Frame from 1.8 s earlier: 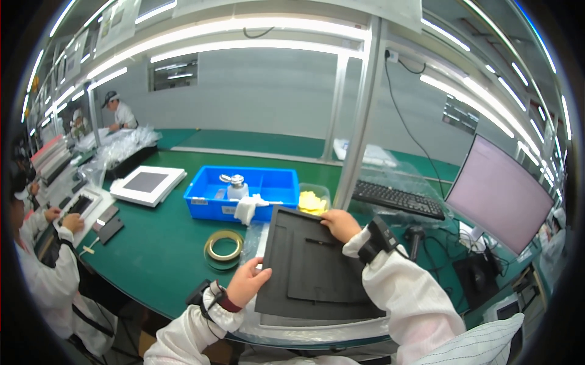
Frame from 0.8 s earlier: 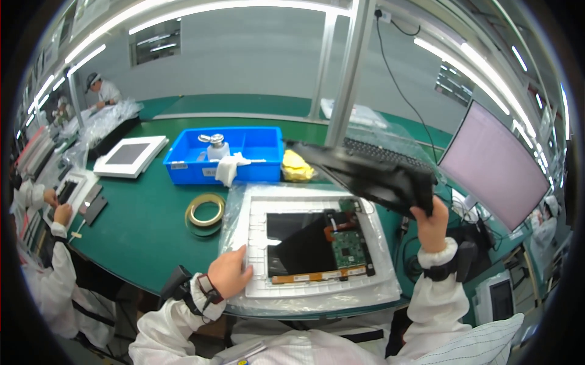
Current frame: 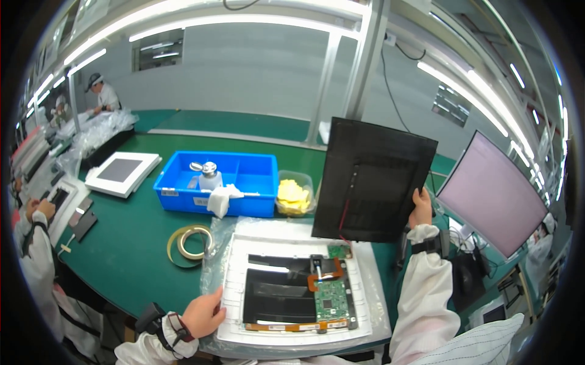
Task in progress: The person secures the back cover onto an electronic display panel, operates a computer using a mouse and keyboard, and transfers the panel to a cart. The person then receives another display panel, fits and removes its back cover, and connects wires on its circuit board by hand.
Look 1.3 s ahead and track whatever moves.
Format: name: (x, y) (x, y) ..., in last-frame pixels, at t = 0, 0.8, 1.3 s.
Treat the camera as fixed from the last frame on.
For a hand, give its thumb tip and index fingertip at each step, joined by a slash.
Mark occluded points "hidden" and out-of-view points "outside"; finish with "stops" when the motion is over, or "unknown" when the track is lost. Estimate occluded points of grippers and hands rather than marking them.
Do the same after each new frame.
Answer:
left hand: (224, 312)/(221, 289) (224, 310)/(221, 287) (43, 201)/(40, 191)
right hand: (416, 188)/(412, 183) (408, 193)/(404, 189) (479, 201)/(479, 195)

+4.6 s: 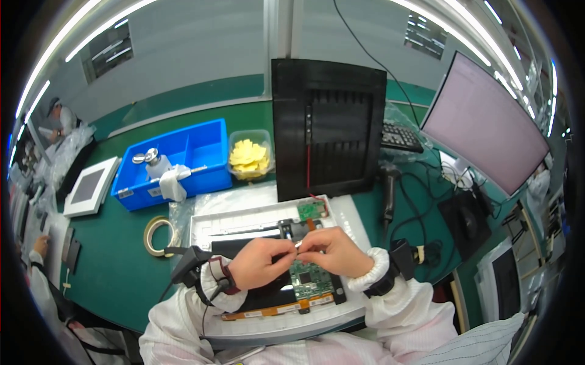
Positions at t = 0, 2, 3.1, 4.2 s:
small black tape strip: (292, 252) (287, 270) stops
left hand: (293, 260)/(293, 260) (284, 277)/(288, 274) (281, 274)/(282, 269) (283, 274)/(282, 269)
right hand: (302, 260)/(301, 256) (293, 271)/(289, 270) stops

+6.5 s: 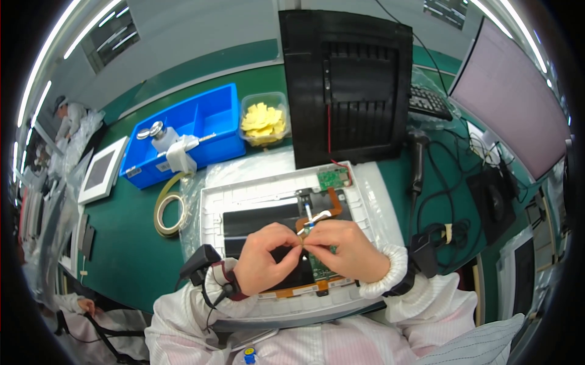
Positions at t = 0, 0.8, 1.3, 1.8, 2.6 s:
right hand: (310, 249)/(309, 246) (310, 249)/(311, 244) (312, 246)/(310, 242) (293, 249)/(296, 240) (291, 227)/(292, 224)

